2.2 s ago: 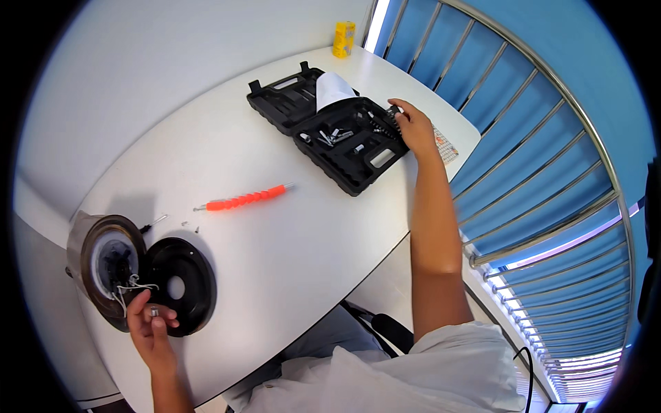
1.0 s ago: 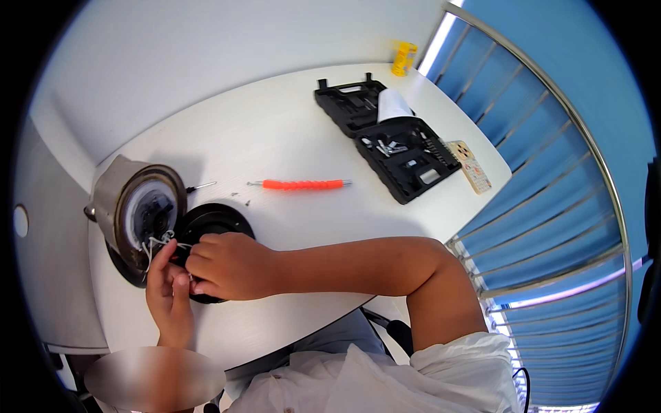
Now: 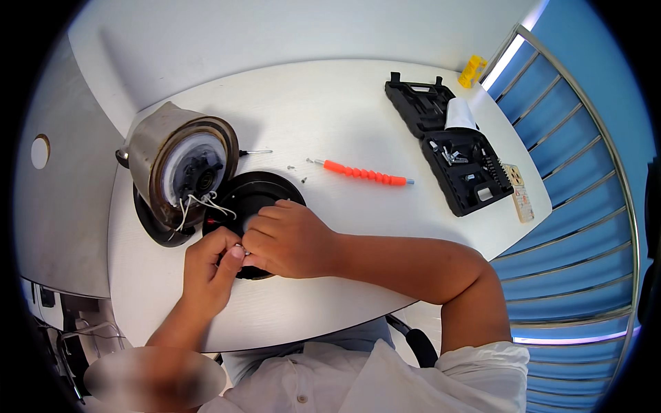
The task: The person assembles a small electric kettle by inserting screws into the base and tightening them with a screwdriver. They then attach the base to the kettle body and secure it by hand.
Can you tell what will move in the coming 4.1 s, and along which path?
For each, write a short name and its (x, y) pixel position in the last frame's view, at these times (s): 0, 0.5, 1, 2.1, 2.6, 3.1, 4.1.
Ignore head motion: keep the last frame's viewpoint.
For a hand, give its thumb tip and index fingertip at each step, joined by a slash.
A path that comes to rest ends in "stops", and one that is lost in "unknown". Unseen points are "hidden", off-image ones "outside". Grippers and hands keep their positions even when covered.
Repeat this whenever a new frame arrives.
orange flexible screwdriver shaft: (362, 173) (362, 173) (359, 173) (310, 236) (319, 222) (336, 203) (442, 141)
small silver socket: (241, 249) (245, 252) (231, 236) (263, 269) (251, 248) (248, 243) (226, 250)
left hand: (239, 245)/(238, 257) (245, 248)/(248, 259) (223, 237)/(236, 242) (270, 279)/(261, 264) (256, 255)/(249, 245) (249, 250)/(246, 242) (217, 253)/(235, 252)
right hand: (248, 263)/(261, 251) (257, 255)/(264, 244) (353, 176)/(352, 166) (302, 249)/(302, 237) (306, 236)/(309, 218) (331, 199)/(345, 185) (438, 151)/(442, 144)

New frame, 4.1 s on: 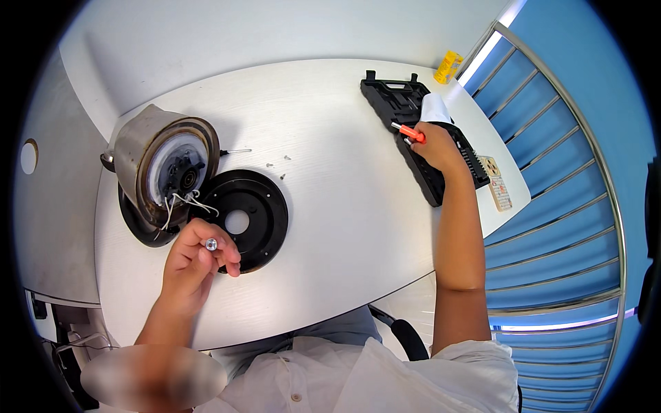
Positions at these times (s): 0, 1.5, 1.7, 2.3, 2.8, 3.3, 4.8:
orange flexible screwdriver shaft: (416, 135) (297, 184) (269, 204) (251, 216) (250, 233) (239, 209) (236, 234)
small silver socket: (211, 245) (212, 227) (223, 256) hidden hidden (205, 250) hidden
wider silver socket: hidden (268, 198) (244, 209) (221, 232) (229, 237) (204, 227) (201, 237)
left hand: (202, 248)/(218, 247) (210, 232)/(220, 225) (219, 234)/(237, 234) (209, 233)/(230, 224) (222, 235)/(242, 229) (186, 221)/(220, 228) (202, 240)/(210, 230)
right hand: (413, 146)/(417, 138) (281, 201)/(256, 184) (257, 218)/(229, 205) (243, 229)/(220, 217) (241, 239)/(222, 232) (240, 221)/(237, 204) (230, 243)/(236, 234)

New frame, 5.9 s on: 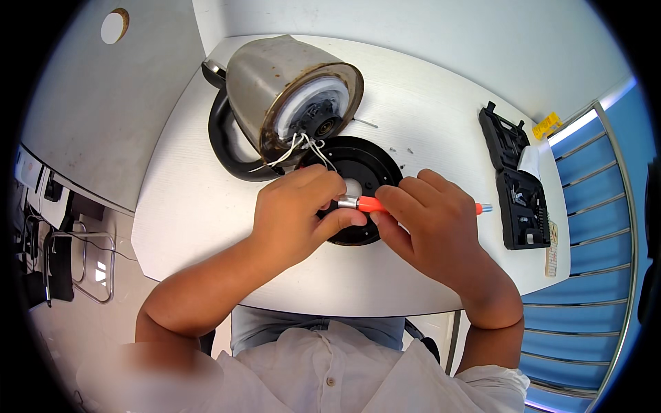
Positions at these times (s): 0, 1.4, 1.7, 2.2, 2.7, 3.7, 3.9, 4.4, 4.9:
orange flexible screwdriver shaft: (411, 206) (388, 204) (383, 207) (379, 209) (381, 211) (401, 193) (402, 196) (402, 196) (476, 185)
small silver socket: hidden hidden hidden hidden hidden hidden hidden (331, 217) (319, 199)
wider silver socket: (347, 202) (347, 207) (362, 225) (363, 220) (366, 225) (332, 195) (336, 194) (338, 194) (327, 170)
left hand: (364, 222)/(333, 201) (365, 223)/(335, 209) (377, 255)/(340, 227) (380, 241)/(338, 225) (378, 240)/(342, 226) (351, 209)/(337, 199) (341, 203)/(344, 201) (329, 190)/(355, 204) (314, 162)/(338, 187)
right hand: (383, 214)/(392, 207) (369, 218)/(375, 194) (367, 227)/(368, 202) (370, 222)/(370, 205) (376, 224)/(368, 209) (376, 202)/(387, 183) (380, 202)/(388, 184) (379, 202)/(387, 186) (506, 190)/(479, 170)

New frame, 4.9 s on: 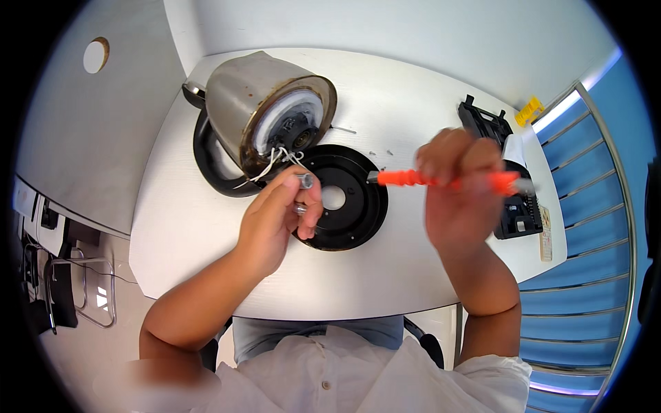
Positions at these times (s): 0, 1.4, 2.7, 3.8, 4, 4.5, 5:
orange flexible screwdriver shaft: (446, 180) (404, 192) (388, 182) (399, 185) (400, 183) (416, 203) (458, 187)
wider silver socket: (305, 181) (309, 187) (304, 189) (310, 182) (301, 181) (325, 213) (329, 203)
left hand: (291, 174)/(316, 196) (303, 181)/(321, 212) (306, 186)/(319, 204) (303, 177)/(330, 178) (298, 176)/(319, 186) (343, 229)/(306, 221) (340, 217)/(326, 202)
right hand: (476, 181)/(449, 165) (458, 202)/(434, 177) (418, 182)/(410, 174) (423, 198)/(420, 187) (421, 195)/(418, 184) (439, 208)/(438, 192) (418, 198)/(418, 167)

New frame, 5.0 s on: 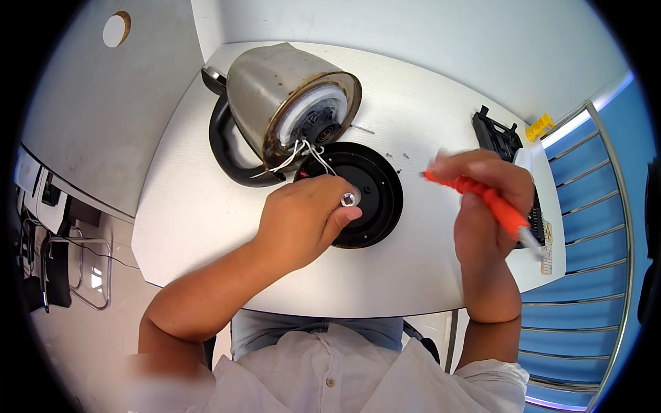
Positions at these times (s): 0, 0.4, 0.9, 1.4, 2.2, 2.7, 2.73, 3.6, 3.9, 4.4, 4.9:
orange flexible screwdriver shaft: (481, 193) (425, 198) (436, 207) (437, 214) (428, 222) (415, 211) (412, 213) (384, 228) (372, 242) (368, 245) (383, 235)
wider silver socket: (349, 199) (352, 206) (355, 212) (355, 216) (355, 223) (328, 178) (326, 177) (319, 172) (338, 192) (335, 193) (339, 196)
left hand: (359, 214)/(346, 198) (361, 222)/(349, 200) (362, 228)/(345, 208) (361, 242)/(343, 224) (354, 237)/(339, 221) (315, 162)/(339, 192) (308, 156)/(336, 188) (307, 158)/(332, 181) (322, 183)/(351, 196) (320, 178)/(347, 198) (323, 178)/(346, 204)
right hand: (442, 201)/(447, 170) (393, 212)/(404, 201) (405, 220)/(403, 209) (400, 230)/(405, 232) (388, 229)/(391, 228) (381, 214)/(396, 212) (378, 217)/(394, 214) (352, 240)/(364, 220) (333, 245)/(338, 224) (336, 245)/(343, 231) (346, 232)/(346, 208)

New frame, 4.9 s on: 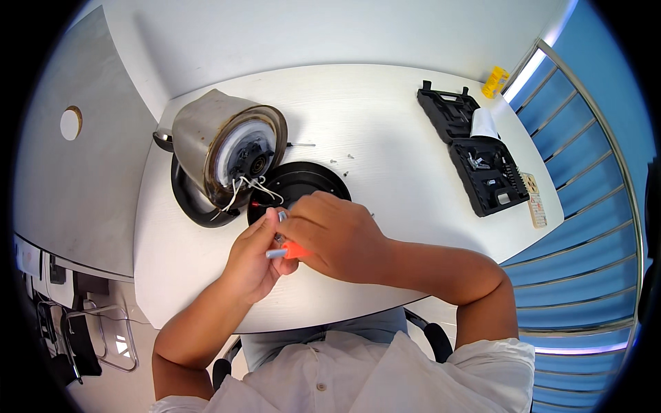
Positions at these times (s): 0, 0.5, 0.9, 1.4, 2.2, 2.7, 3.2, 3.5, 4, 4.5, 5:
orange flexible screwdriver shaft: (312, 245) (359, 207) (494, 156) (504, 160) (501, 168) (493, 154) stops
small silver socket: hidden (276, 240) (261, 215) (260, 214) (259, 213) (257, 221) (263, 231) (266, 235) (265, 235) (257, 233) (261, 228)
white paper sheet: (483, 124) (483, 124) (483, 124) (483, 124) (483, 124) (489, 120) (484, 112) (485, 109) (490, 112) (482, 109) (482, 109)
left hand: (266, 204)/(294, 221) (268, 216)/(291, 223) (264, 207)/(276, 196) (255, 208)/(274, 194) (255, 208)/(270, 198) (259, 219)/(268, 210) (267, 235)/(265, 223) (270, 239)/(270, 228) (268, 240)/(267, 230) (260, 237)/(257, 224) (261, 231)/(264, 218)
right hand: (296, 247)/(284, 227) (323, 204)/(320, 183) (482, 161)/(483, 155) (478, 153)/(482, 143) (465, 163)/(464, 159) (491, 132)/(500, 122) (486, 126)/(487, 121) (461, 117)/(461, 113) (461, 116)/(463, 117) (494, 134)/(488, 129) (516, 196)/(519, 180)

